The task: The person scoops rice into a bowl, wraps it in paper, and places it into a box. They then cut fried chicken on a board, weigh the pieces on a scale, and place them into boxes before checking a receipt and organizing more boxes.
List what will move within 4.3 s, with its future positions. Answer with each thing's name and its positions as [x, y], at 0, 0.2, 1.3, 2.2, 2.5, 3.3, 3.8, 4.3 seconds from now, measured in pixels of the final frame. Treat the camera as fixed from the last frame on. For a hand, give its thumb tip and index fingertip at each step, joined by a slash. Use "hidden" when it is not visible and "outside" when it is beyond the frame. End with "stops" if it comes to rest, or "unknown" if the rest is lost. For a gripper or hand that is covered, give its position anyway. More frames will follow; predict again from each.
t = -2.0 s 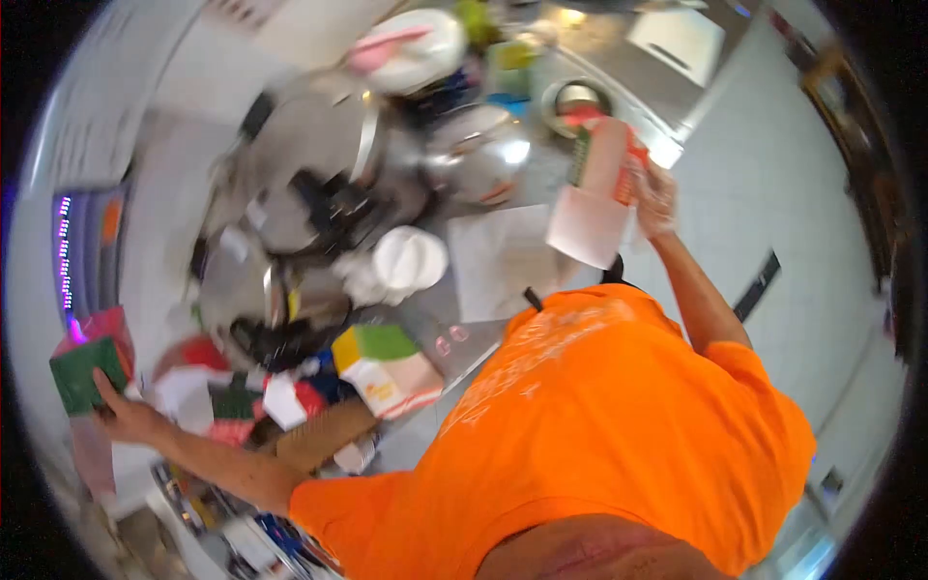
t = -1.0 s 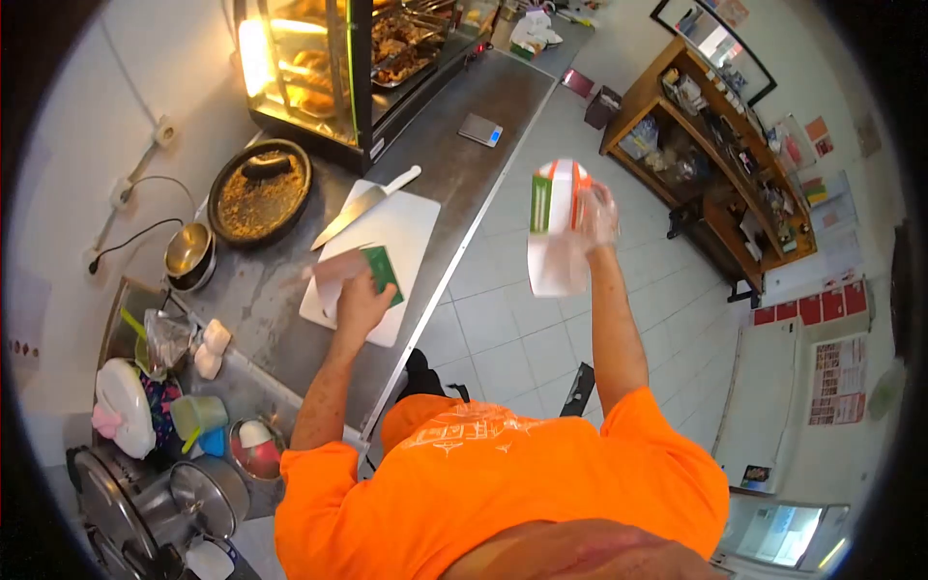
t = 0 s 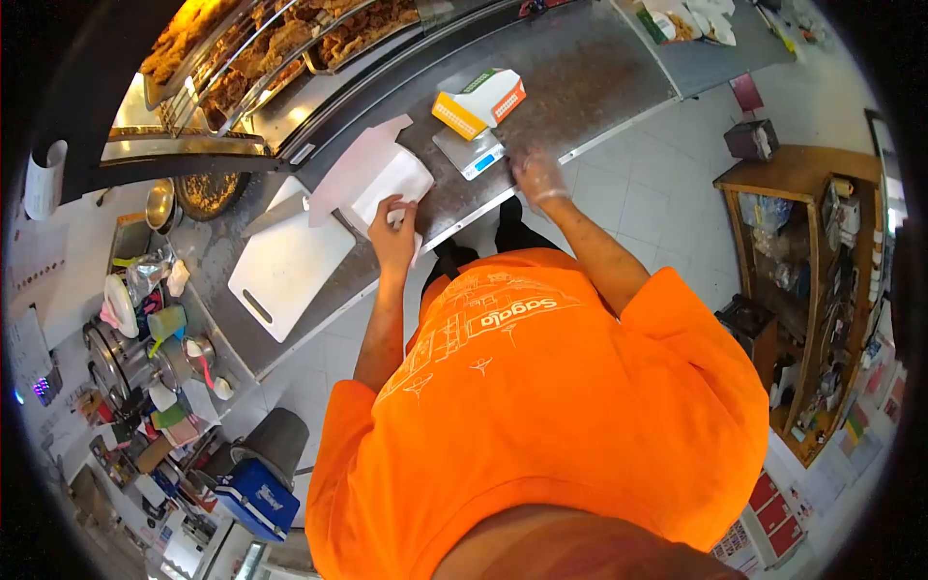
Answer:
small orange, white and green carton: [478, 104] [478, 104] [478, 104] [478, 104] [478, 104] [478, 104] [470, 114] [460, 119]
paper receipt: [416, 249] [417, 273] [352, 328] hidden hidden hidden [402, 223] [376, 258]
handful of small fried chicken bits: hidden hidden hidden hidden hidden [378, 25] [460, 99] [439, 138]
left hand: [415, 204]/[402, 196] [405, 230]/[399, 226] [332, 297]/[332, 295] [364, 279]/[360, 277] [379, 257]/[373, 254] [382, 244]/[375, 241] [399, 173]/[391, 174] [353, 220]/[351, 227]
right hand: [517, 156]/[515, 142] [513, 169]/[508, 155] [346, 31]/[364, 13] [364, 27]/[369, 14] [357, 30]/[358, 15] [364, 29]/[367, 18] [455, 86]/[459, 88] [459, 113]/[450, 113]

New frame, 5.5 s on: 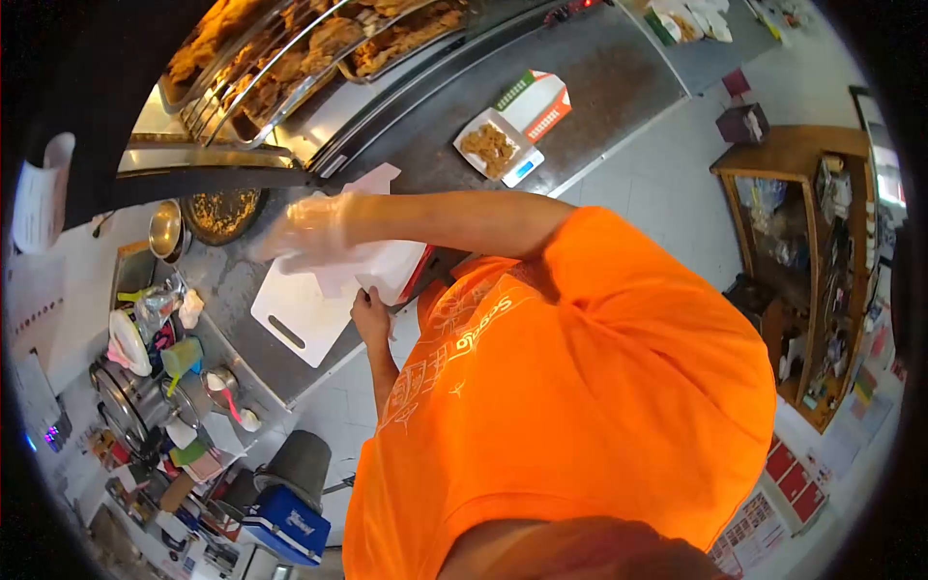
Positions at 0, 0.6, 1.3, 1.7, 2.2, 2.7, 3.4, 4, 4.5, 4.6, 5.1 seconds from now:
small orange, white and green carton: [510, 128] [500, 123] [606, 53] stops
paper receipt: hidden [409, 274] [427, 310] [404, 315] [376, 312] [397, 305] [416, 314] [403, 356] [299, 383] [295, 378] [258, 350]
large fried chicken piece: hidden hidden hidden [330, 43] [330, 43] [330, 43] [333, 45] [295, 234] [202, 207] stops
handful of small fried chicken bits: [489, 146] [484, 145] [617, 77] stops
black stone pestle: hidden hidden hidden [222, 159] [222, 159] [222, 159] [222, 159] [222, 159] [222, 159] [207, 164] [211, 182]
left hand: [371, 287]/[374, 294] [396, 231]/[387, 236] [393, 286]/[394, 282] [375, 289]/[374, 285] [351, 283]/[351, 280] [370, 281]/[371, 277] [389, 285]/[389, 281] [378, 357]/[381, 345] [295, 382]/[286, 382] [288, 383]/[285, 383] [252, 350]/[248, 346]
right hand: [288, 264]/[275, 256] [528, 138]/[530, 157] [546, 44]/[548, 41] [343, 6]/outside [361, 7]/outside [346, 18]/outside [303, 63]/[331, 44] [274, 217]/[267, 236] [190, 222]/[183, 206] [190, 194]/[186, 166] [194, 203]/[185, 182]

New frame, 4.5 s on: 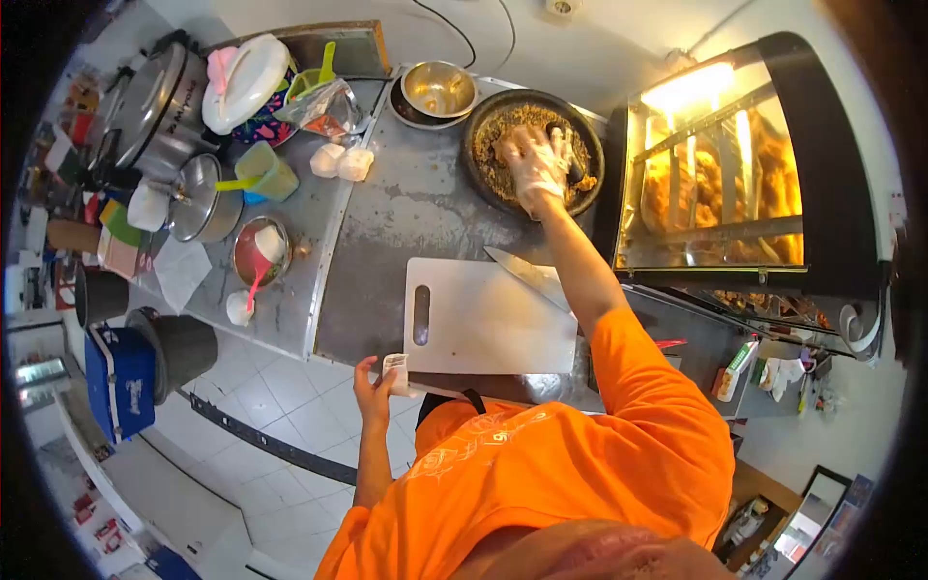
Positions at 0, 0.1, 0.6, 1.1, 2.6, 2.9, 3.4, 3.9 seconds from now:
paper receipt: [396, 374] [386, 360] [388, 300] [383, 281] [432, 319] [552, 347] [640, 424] [363, 538]
large fried chicken piece: [513, 148] [504, 142] [504, 142] [504, 142] [601, 309] [655, 373] [629, 361] [635, 368]
black stone pestle: [568, 157] [556, 136] [516, 135] [528, 109] [565, 189] stops
left hand: [395, 370]/[378, 356] [375, 357]/[362, 348] [381, 292]/[375, 280] [379, 279]/[383, 269] [436, 332]/[434, 297] [547, 368]/[561, 324] [631, 448]/[652, 404] [396, 549]/[351, 530]
right hand: [513, 148]/[522, 129] [546, 139]/[569, 123] [503, 130]/[523, 109] [505, 104]/[527, 94] [598, 311]/[594, 294] [642, 379]/[642, 364] [631, 363]/[633, 354] [553, 388]/[560, 382]

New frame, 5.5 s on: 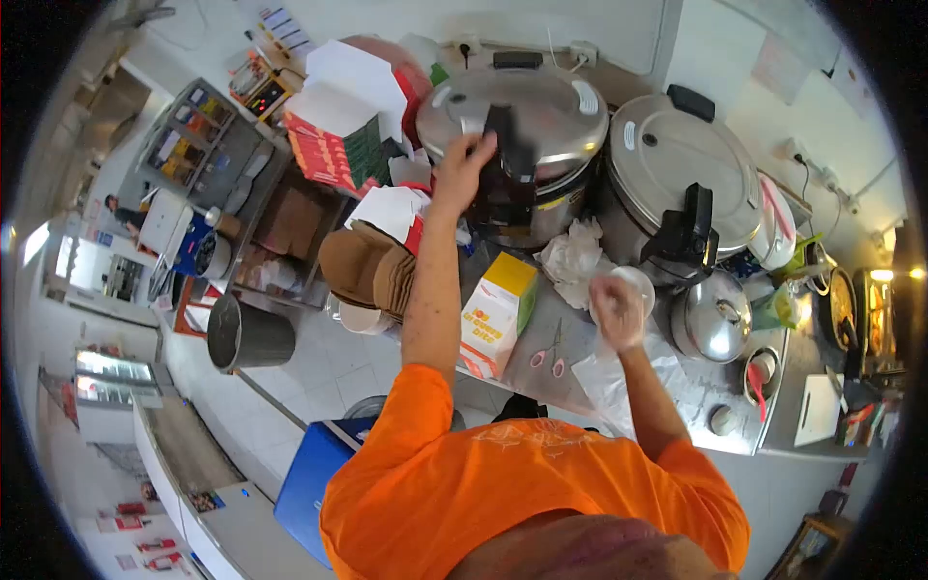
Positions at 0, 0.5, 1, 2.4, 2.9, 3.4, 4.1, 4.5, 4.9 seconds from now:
large green and red takeaway box with pale interior: [852, 424] [852, 424] [852, 424] [852, 424] [852, 424] [852, 421] [859, 427] [870, 423] [872, 423]
paper receipt: hidden hidden hidden [816, 431] [852, 446] [849, 425] [858, 433] [869, 424] [871, 426]
large fried chicken piece: [847, 422] [847, 422] [847, 422] [847, 422] [847, 422] [846, 422] [855, 430] [865, 425] [867, 425]
steel rice cooker lid with black handle: [512, 119] [512, 72] [512, 40] [852, 375] hidden hidden hidden hidden hidden
paper-wrapped rice ball: hidden hidden hidden [832, 486] [847, 424] [850, 423] [858, 429] [871, 422] [873, 422]

